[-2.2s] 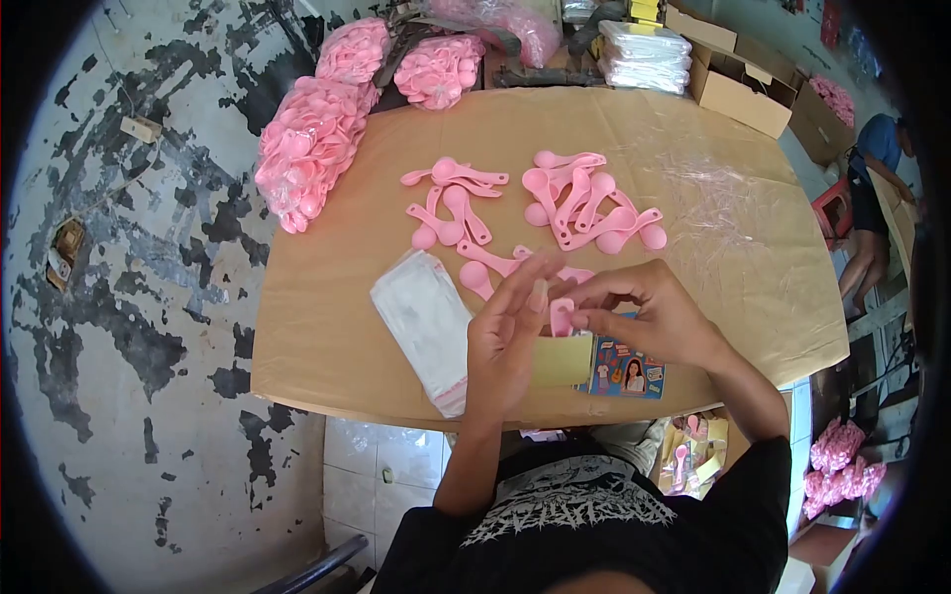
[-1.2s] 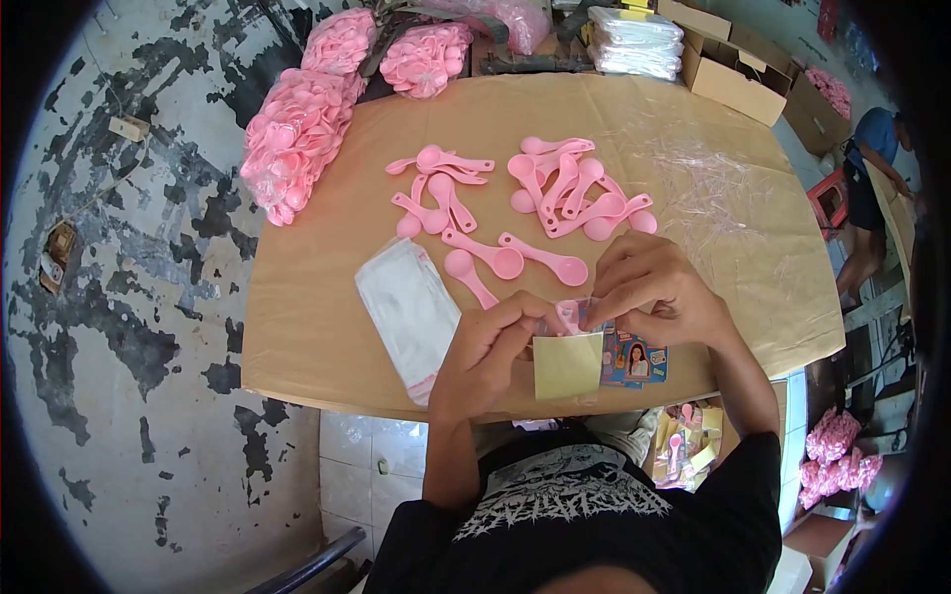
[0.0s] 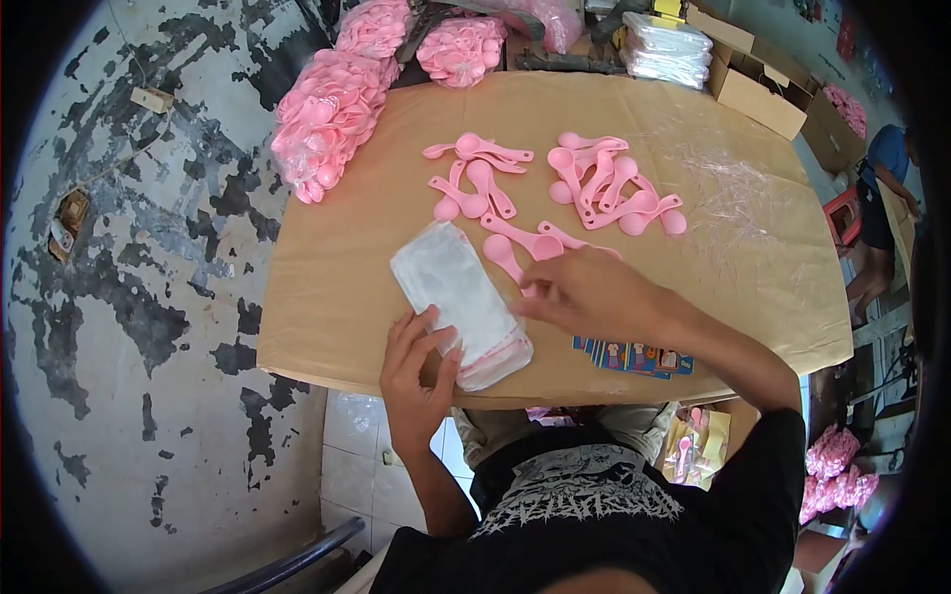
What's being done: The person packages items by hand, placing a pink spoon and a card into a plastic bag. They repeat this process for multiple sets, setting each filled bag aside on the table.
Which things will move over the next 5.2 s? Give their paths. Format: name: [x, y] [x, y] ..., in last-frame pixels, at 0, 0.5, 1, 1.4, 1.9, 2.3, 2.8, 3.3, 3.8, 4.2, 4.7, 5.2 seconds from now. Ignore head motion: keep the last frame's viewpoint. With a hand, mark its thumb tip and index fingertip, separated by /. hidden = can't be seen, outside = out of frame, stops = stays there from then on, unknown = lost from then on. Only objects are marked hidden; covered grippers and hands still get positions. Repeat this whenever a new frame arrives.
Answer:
clear plastic bag: [459, 303] [490, 272] [493, 275] [538, 305] [587, 318] [567, 357] [463, 348] [477, 338] [618, 269] [606, 323] [591, 321] [591, 326]
blue picture card with yellow back: [667, 358] [667, 358] [667, 358] [657, 290] [610, 325] [567, 355] [427, 360] [445, 349] [596, 291] [603, 357] [589, 359] [583, 363]
pink plastic spoon: [572, 242] [572, 242] [572, 242] [572, 242] [572, 242] [572, 242] [575, 240] [622, 272] [614, 278] [622, 314] [603, 319] [602, 327]
left hand: [455, 352]/[450, 334] [456, 351]/[454, 336] [540, 304]/[562, 280] [561, 305]/[555, 282] [593, 324]/[588, 299] [536, 349]/[537, 301] [477, 369]/[434, 317] [500, 367]/[453, 308] [522, 345]/[530, 251] [613, 348]/[628, 315] [568, 291]/[566, 255] [573, 303]/[576, 267]
right hand: [529, 310]/[542, 302] [530, 272]/[533, 273] [659, 328]/[655, 305] [669, 294]/[664, 285] [636, 331]/[622, 310] [589, 350]/[585, 347] [585, 248]/[588, 229] [625, 265]/[616, 273] [656, 246]/[663, 229] [614, 255]/[601, 194] [596, 270]/[589, 249] [603, 261]/[604, 251]

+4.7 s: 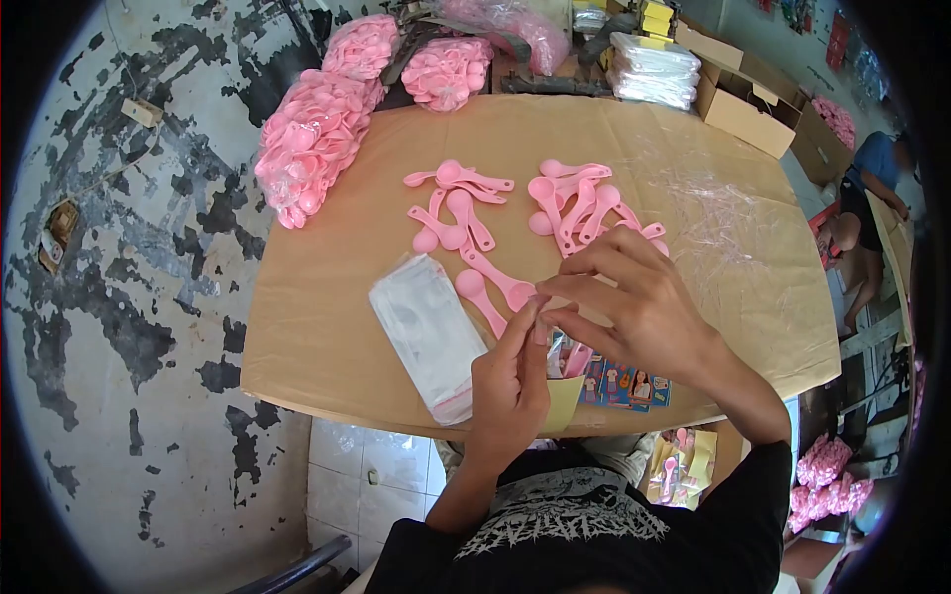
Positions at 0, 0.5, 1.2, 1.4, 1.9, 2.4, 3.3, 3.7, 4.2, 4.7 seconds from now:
clear plastic bag: [563, 364] [563, 369] [576, 369] [567, 378] [572, 355] [573, 356] [586, 376] [601, 386] [696, 414] hidden
blue picture card with yellow back: [560, 402] [554, 406] [567, 406] [563, 412] [570, 377] [573, 390] [583, 391] [597, 406] [701, 428] hidden
pink plastic spoon: [576, 361] [575, 369] [583, 375] [583, 376] [588, 336] [587, 337] [609, 348] [620, 352] [700, 396] hidden
thin clear peel-off strip: hidden hidden [572, 314] [698, 277] hidden hidden hidden hidden hidden hidden
left hand: [542, 332]/[541, 296] [546, 345]/[550, 308] [554, 354]/[558, 311] [527, 338]/[543, 306] [542, 297]/[558, 264] [543, 308]/[572, 281] [555, 356]/[592, 355] [584, 372]/[576, 369] [477, 415]/[481, 385] [435, 398]/[435, 372]
right hand: [568, 315]/[562, 295] [576, 306]/[577, 295] [586, 311]/[584, 304] [699, 255]/[689, 254] [590, 349]/[577, 316] [592, 342]/[577, 322] [643, 356]/[616, 359] [661, 349]/[638, 353] [706, 413]/[686, 387] [477, 339]/[491, 328]

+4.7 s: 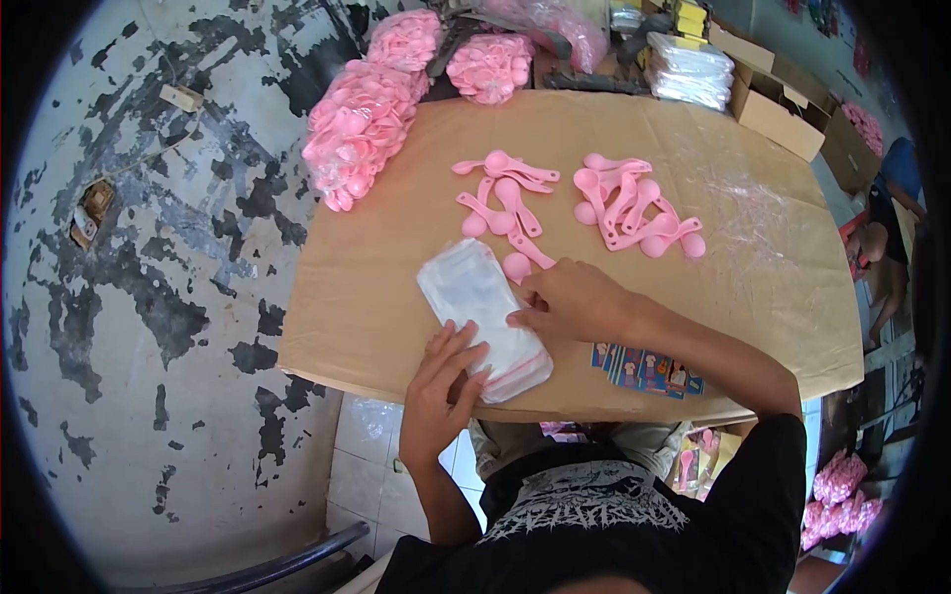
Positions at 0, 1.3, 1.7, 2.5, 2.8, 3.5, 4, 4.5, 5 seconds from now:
clear plastic bag: [484, 315] [572, 312] [570, 313] [597, 347] [564, 369] [483, 340] [537, 337] [681, 310] [629, 343]
blue picture card with yellow back: [676, 374] [635, 323] [633, 339] [583, 351] [535, 390] [444, 367] [494, 346] [560, 370] [619, 389]
pink plastic spoon: [520, 272] [520, 272] [520, 272] [520, 272] [520, 272] [540, 283] [607, 326] [677, 300] [639, 351]
left hand: [481, 375]/[483, 349] [566, 297]/[571, 273] [584, 303]/[589, 274] [578, 339]/[561, 274] [576, 388]/[558, 338] [515, 355]/[450, 321] [516, 362]/[492, 302] [650, 354]/[609, 274] [596, 319]/[608, 289]
right hand: [525, 318]/[538, 309] [653, 326]/[646, 315] [649, 346]/[640, 335] [613, 351]/[605, 335] [582, 360]/[594, 357] [570, 314]/[570, 290] [646, 324]/[631, 315] [659, 298]/[677, 299] [631, 302]/[619, 272]

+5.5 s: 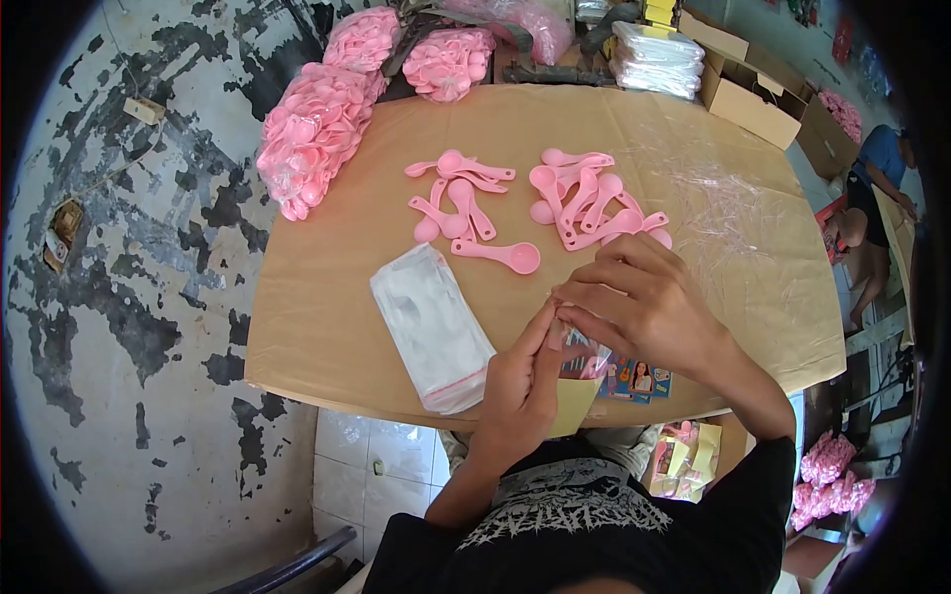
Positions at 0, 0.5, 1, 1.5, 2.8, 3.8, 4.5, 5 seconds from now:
clear plastic bag: [576, 368] [575, 368] [568, 341] [576, 351] [655, 385] hidden hidden hidden
blue picture card with yellow back: [572, 407] [575, 398] [570, 373] [575, 379] [657, 399] hidden hidden hidden
pink plastic spoon: [591, 365] [595, 365] [591, 325] [591, 330] [659, 354] hidden hidden hidden
clear plastic bag: hidden hidden hidden hidden [429, 329] [499, 300] [476, 329] [477, 306]
blue picture card with yellow back: [643, 379] [643, 379] [643, 379] [643, 379] [643, 379] [643, 379] [638, 361] [604, 340]
thin clear peel-off strip: [562, 300] [636, 278] hidden hidden hidden hidden hidden hidden
left hand: [556, 336]/[552, 290] [540, 325]/[557, 286] [537, 296]/[534, 251] [566, 314]/[586, 290] [559, 391]/[550, 365] [443, 376]/[435, 349] [522, 321]/[515, 295] [514, 311]/[504, 286]
right hand: [575, 316]/[574, 294] [661, 251]/[664, 246] [602, 334]/[594, 305] [593, 331]/[580, 315] [667, 373]/[647, 345] [512, 275]/[507, 272] [649, 347]/[641, 335] [618, 341]/[609, 327]

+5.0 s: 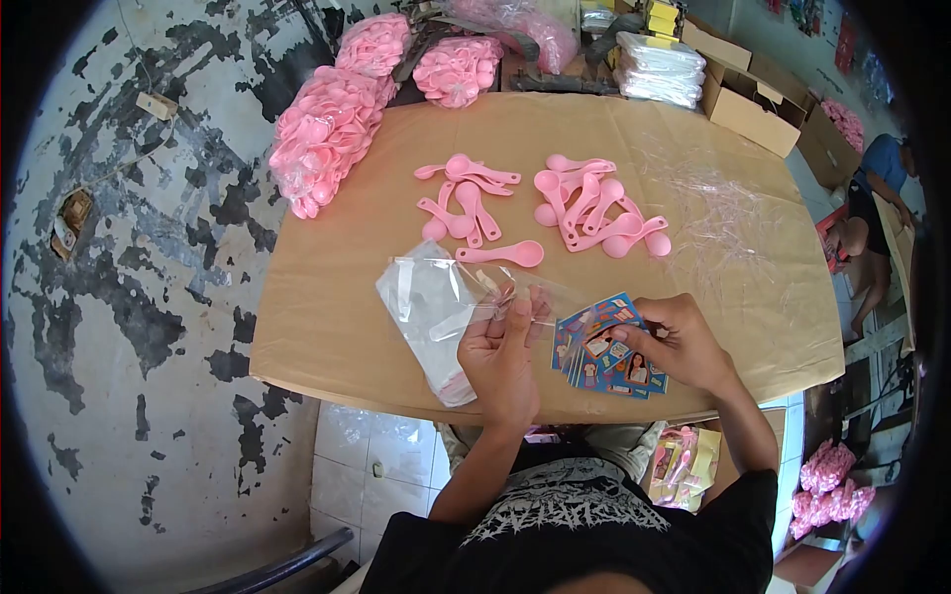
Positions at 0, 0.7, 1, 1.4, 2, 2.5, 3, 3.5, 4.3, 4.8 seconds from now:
pink plastic spoon: [504, 254] [504, 254] [504, 254] [494, 255] [538, 292] [592, 281] [559, 332] [569, 347] [569, 319] [592, 316]
clear plastic bag: [483, 294] [558, 331] [525, 361] [410, 344] [433, 323] [551, 274] [555, 334] [570, 343] [565, 315] [595, 326]
blue picture card with yellow back: [603, 333] [560, 338] [517, 363] [384, 365] [416, 349] [492, 363] [562, 373] [570, 382] [568, 356] [594, 358]
left hand: [517, 303]/[508, 281] [578, 344]/[562, 282] [546, 374]/[543, 314] [444, 363]/[399, 321] [438, 364]/[415, 302] [600, 356]/[525, 269] [529, 319]/[537, 287] [548, 337]/[540, 284] [533, 291]/[548, 268] [571, 313]/[588, 302]
right hand: [617, 334]/[608, 321] [591, 339]/[583, 336] [559, 349]/[561, 348] [502, 264]/[502, 247] [536, 294]/[533, 278] [589, 278]/[599, 267] [579, 294]/[564, 254] [572, 299]/[566, 275] [623, 303]/[617, 270] [615, 310]/[601, 299]

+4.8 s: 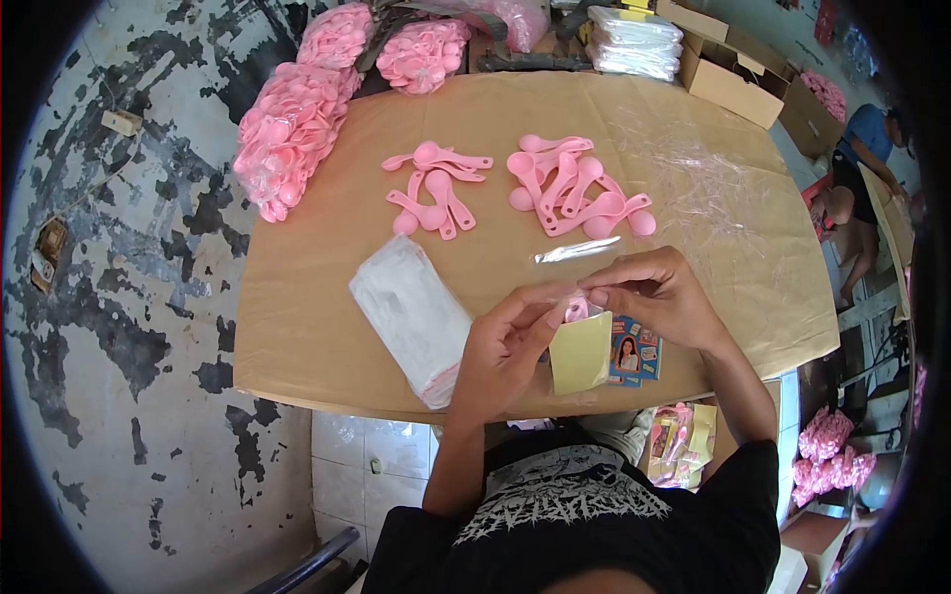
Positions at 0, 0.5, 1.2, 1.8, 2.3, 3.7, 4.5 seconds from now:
pink plastic spoon: [576, 307] [597, 315] hidden hidden hidden hidden hidden
clear plastic bag: [580, 327] [592, 352] [688, 414] hidden hidden hidden hidden
blue picture card with yellow back: [581, 353] [593, 362] [690, 414] hidden hidden hidden hidden
clear plastic bag: hidden hidden [416, 317] [423, 306] [498, 324] [532, 322] [459, 355]
blue picture card with yellow back: [632, 352] [632, 352] [632, 352] [632, 352] [628, 351] [547, 320] [441, 367]
left hand: [553, 308]/[571, 294] [548, 332]/[571, 331] [436, 369]/[427, 342] [433, 378]/[434, 357] [506, 334]/[524, 310] [594, 354]/[542, 266] [488, 379]/[418, 307]
right hand: [600, 301]/[585, 290] [633, 310]/[620, 318] [654, 333]/[642, 309] [482, 299]/[496, 300] [610, 345]/[609, 322] [573, 328]/[558, 325] [574, 194]/[562, 185]

